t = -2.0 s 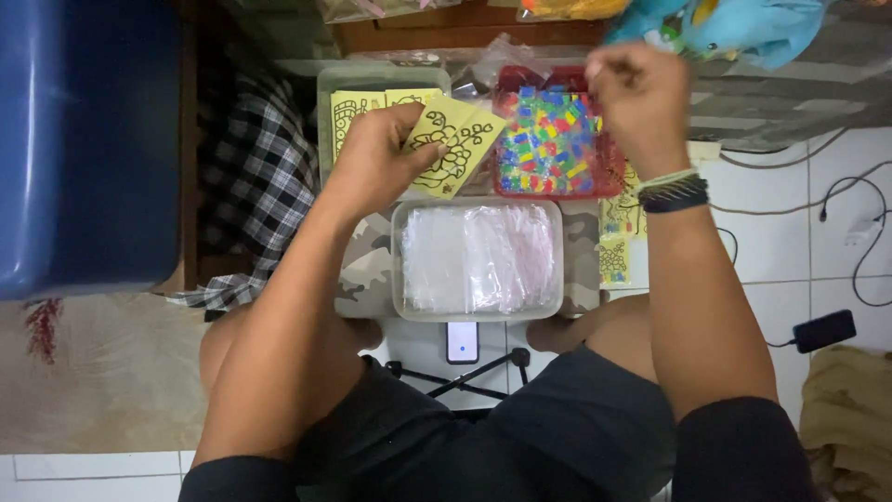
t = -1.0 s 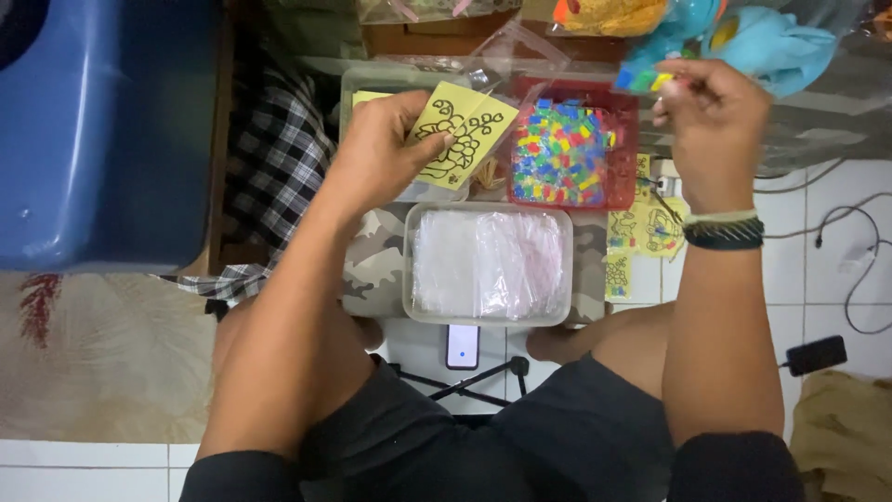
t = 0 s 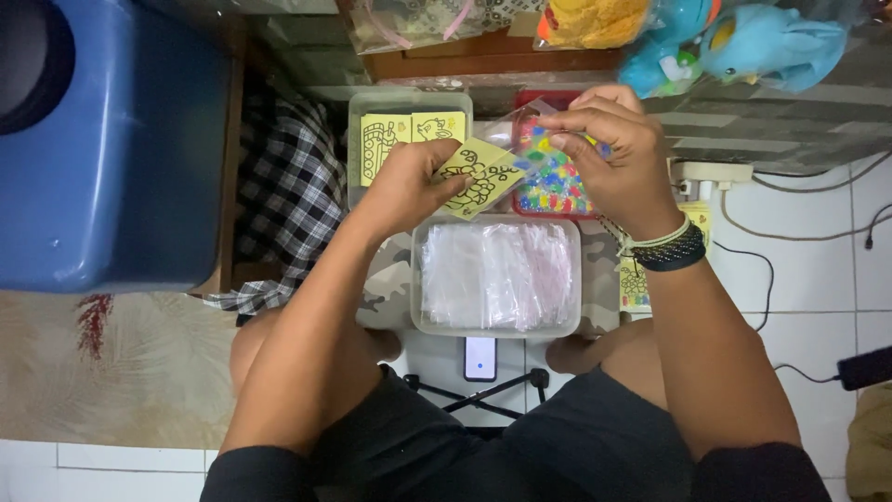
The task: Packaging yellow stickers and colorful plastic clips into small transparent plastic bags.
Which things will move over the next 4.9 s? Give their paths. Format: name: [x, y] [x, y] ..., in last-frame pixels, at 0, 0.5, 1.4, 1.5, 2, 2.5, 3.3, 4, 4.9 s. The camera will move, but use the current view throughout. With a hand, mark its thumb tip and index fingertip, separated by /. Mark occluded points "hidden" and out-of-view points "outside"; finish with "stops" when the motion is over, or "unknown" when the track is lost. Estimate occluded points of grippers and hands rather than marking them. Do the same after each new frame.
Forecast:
strip of colorful plastic clips: [541, 155] [523, 161] [494, 158] [488, 162] [481, 180] [475, 188] [490, 183] stops
left hand: [458, 186]/[456, 177] [461, 184]/[461, 176] [466, 172]/[468, 162] [470, 174]/[472, 155] [468, 154]/[474, 153] [472, 148]/[481, 133] [463, 157]/[442, 96] [461, 141]/[465, 122] [462, 141]/[467, 119]
right hand: [555, 144]/[543, 125] [545, 139]/[538, 113] [536, 136]/[539, 132] [539, 132]/[540, 133] [529, 140]/[530, 137] [518, 150]/[517, 152] [546, 133]/[536, 143] [520, 146]/[562, 60] [513, 146]/[515, 117]

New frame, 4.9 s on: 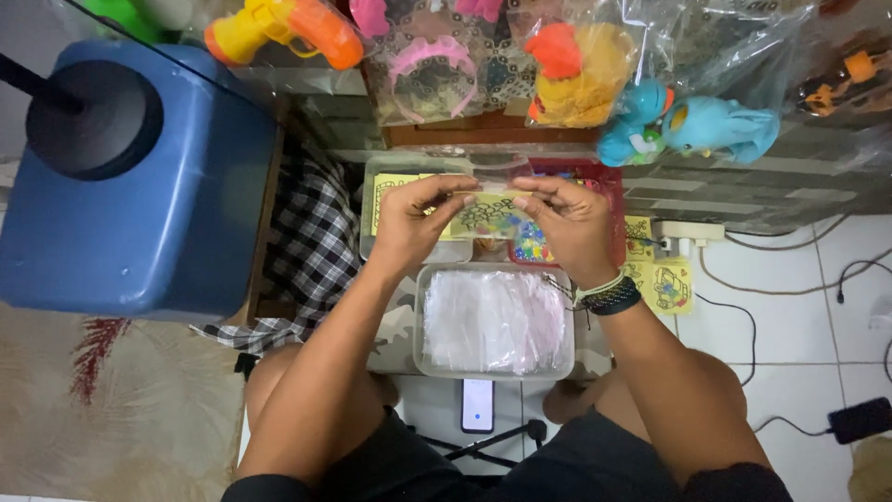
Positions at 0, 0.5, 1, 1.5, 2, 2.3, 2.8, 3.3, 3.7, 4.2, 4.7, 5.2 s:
yellow flower sticker in a clear bag: [485, 215] [486, 213] [488, 218] [506, 211] [767, 203] [707, 311] [659, 322] stops
strip of colorful plastic clips: [493, 226] [495, 224] [499, 233] [520, 228] [767, 219] [706, 327] [658, 334] [657, 332] [657, 332] [657, 332] hidden hidden
small transparent plastic bag: hidden hidden hidden hidden hidden hidden hidden hidden hidden [488, 287] [490, 275] [493, 261]
left hand: [472, 197]/[477, 180] [469, 197]/[473, 192] [465, 203]/[465, 191] [464, 199]/[462, 193] [428, 215]/[425, 214] [403, 230]/[400, 227] [410, 270]/[413, 261] [448, 311]/[452, 292] [467, 318]/[470, 290] [469, 309]/[479, 291] [472, 270]/[480, 246] [485, 272]/[492, 258]
right hand: [513, 202]/[515, 179] [519, 196]/[517, 191] [520, 200]/[525, 188] [536, 195]/[543, 191] [768, 204]/[783, 191] [714, 320]/[715, 318] [660, 327]/[657, 322] [675, 316]/[675, 310] [764, 187]/[768, 175] [511, 270]/[511, 260] [509, 280]/[507, 270] [504, 243]/[503, 233]

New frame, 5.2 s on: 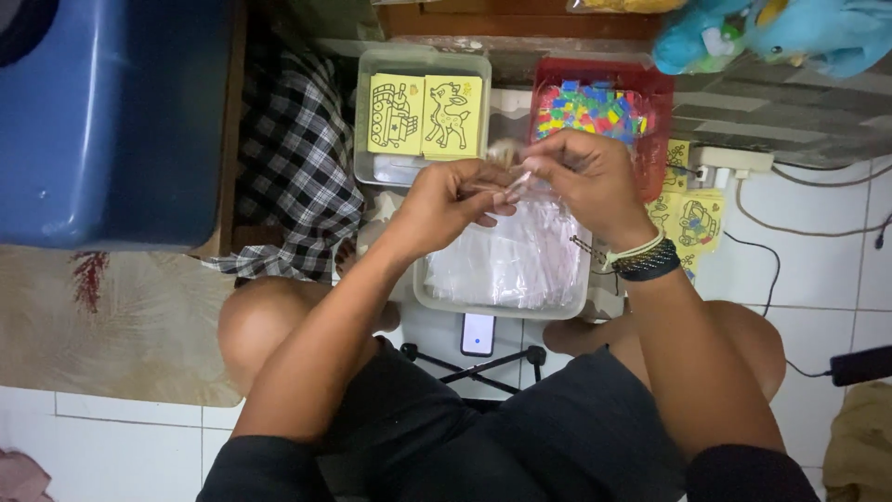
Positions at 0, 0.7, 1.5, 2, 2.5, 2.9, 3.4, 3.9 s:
small transparent plastic bag: [513, 185] [482, 144] [379, 43] [378, 41] [379, 43] [390, 29] [433, 75] [501, 162]
yellow deer sticker: [452, 116] [452, 116] [452, 116] [452, 116] [446, 89] [428, 87] [617, 64] [580, 88]
left hand: [502, 199]/[511, 182] [458, 152]/[463, 129] [367, 74]/[358, 49] [367, 69]/[359, 45] [367, 65]/[358, 43] [376, 63]/[368, 39] [447, 103]/[445, 89] [487, 150]/[494, 131]
right hand: [527, 164]/[528, 150] [538, 156]/[540, 147] [465, 146]/[464, 124] [454, 133]/[457, 136] [457, 136]/[450, 122] [459, 93]/[454, 90] [674, 76]/[688, 63] [633, 89]/[650, 70]

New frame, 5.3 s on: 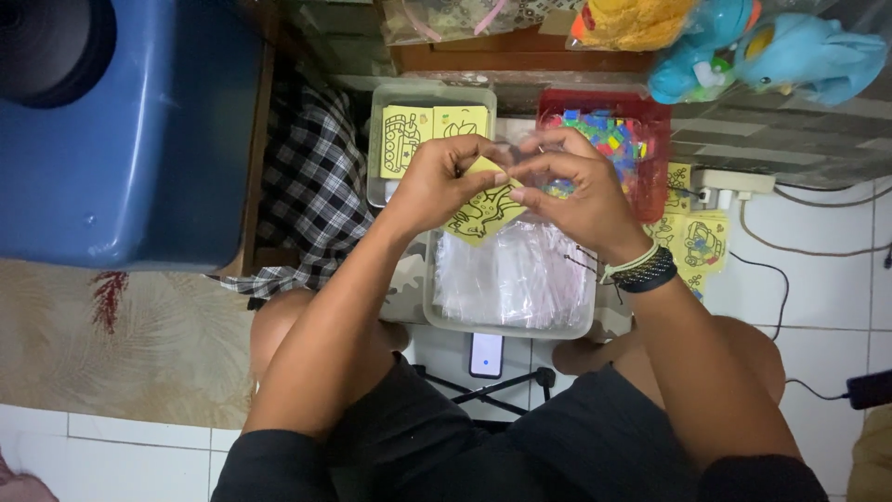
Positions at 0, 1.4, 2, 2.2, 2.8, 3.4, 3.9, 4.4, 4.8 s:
small transparent plastic bag: [495, 190] [485, 131] [513, 147] [529, 166] [532, 173] [526, 160] [534, 163] [483, 105] [488, 110]
yellow deer sticker: [485, 202] [438, 157] [487, 167] [542, 173] [577, 179] [537, 177] [563, 176] [484, 125] [450, 133]
strip of colorful plastic clips: hidden hidden [617, 117] [600, 118] [554, 167] [536, 174] [548, 170] [505, 110] [493, 128]
left hand: [501, 182]/[506, 165] [456, 153]/[459, 140] [480, 169]/[477, 155] [496, 179]/[493, 167] [500, 187]/[504, 173] [499, 180]/[504, 164] [506, 186]/[516, 156] [461, 129]/[463, 115] [464, 135]/[467, 124]
right hand: [508, 198]/[513, 171] [572, 159]/[570, 159] [654, 113]/[664, 103] [623, 114]/[627, 104] [563, 149]/[567, 137] [608, 116]/[620, 79] [576, 134]/[573, 137] [540, 175]/[535, 154] [506, 208]/[504, 194]

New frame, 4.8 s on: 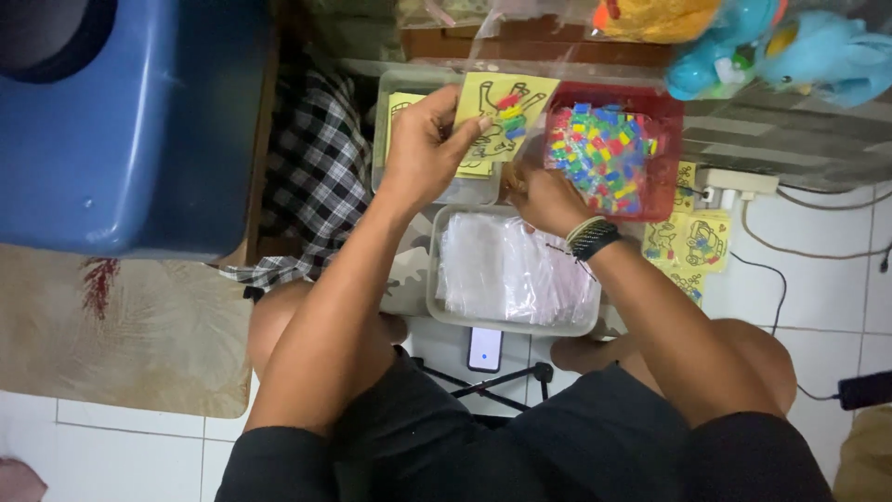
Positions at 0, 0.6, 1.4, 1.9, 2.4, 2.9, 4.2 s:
small transparent plastic bag: [507, 98] [500, 98] [504, 97] [539, 134] [564, 158] [556, 164] [531, 148]
yellow deer sticker: [502, 116] [495, 114] [498, 117] [529, 144] [552, 167] [551, 171] [528, 167]
strip of colorful plastic clips: [511, 116] [502, 118] [503, 121] [528, 148] [550, 173] [548, 181] [525, 189]
thin wooden stick: hidden hidden [533, 176] [660, 113] [591, 148] hidden hidden
left hand: [481, 122]/[485, 111] [474, 123]/[479, 108] [476, 127]/[479, 109] [496, 153]/[506, 133] [525, 177]/[524, 168] [529, 179]/[533, 166] [515, 127]/[524, 108]
right hand: [516, 200]/[513, 186] [532, 192]/[518, 188] [544, 160]/[544, 157] [693, 99]/[718, 95] [611, 135]/[621, 129] [584, 134]/[580, 140] [569, 142]/[567, 146]

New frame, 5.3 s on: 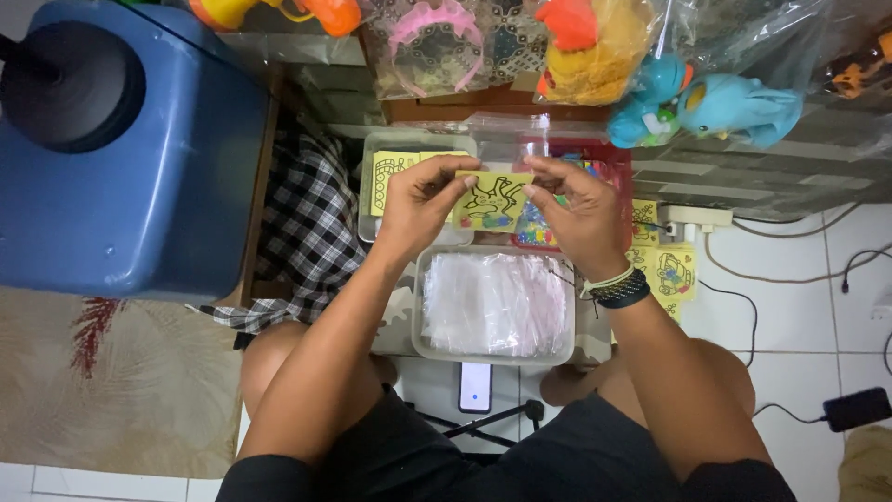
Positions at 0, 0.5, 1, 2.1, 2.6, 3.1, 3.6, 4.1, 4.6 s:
small transparent plastic bag: [492, 192] [488, 196] [494, 206] [503, 184] [524, 179] [757, 213] [622, 323] [613, 317] [639, 302]
yellow deer sticker: [491, 201] [488, 199] [494, 206] [503, 184] [524, 179] [757, 213] [622, 323] [613, 317] [639, 302]
strip of colorful plastic clips: [486, 222] [484, 216] [492, 225] [497, 216] [527, 211] [759, 232] [627, 340] [616, 328] [638, 314]
left hand: [476, 182]/[483, 163] [469, 182]/[473, 171] [475, 186]/[475, 180] [470, 180]/[463, 183] [475, 185]/[473, 182] [419, 195]/[416, 204] [374, 252]/[372, 246] [410, 271]/[412, 252] [473, 292]/[470, 266]
right hand: [527, 191]/[528, 159] [528, 185]/[526, 172] [534, 181]/[535, 183] [541, 173]/[545, 174] [561, 163]/[569, 162] [814, 215]/[829, 203] [643, 326]/[646, 324] [631, 312]/[629, 310] [673, 288]/[668, 284]

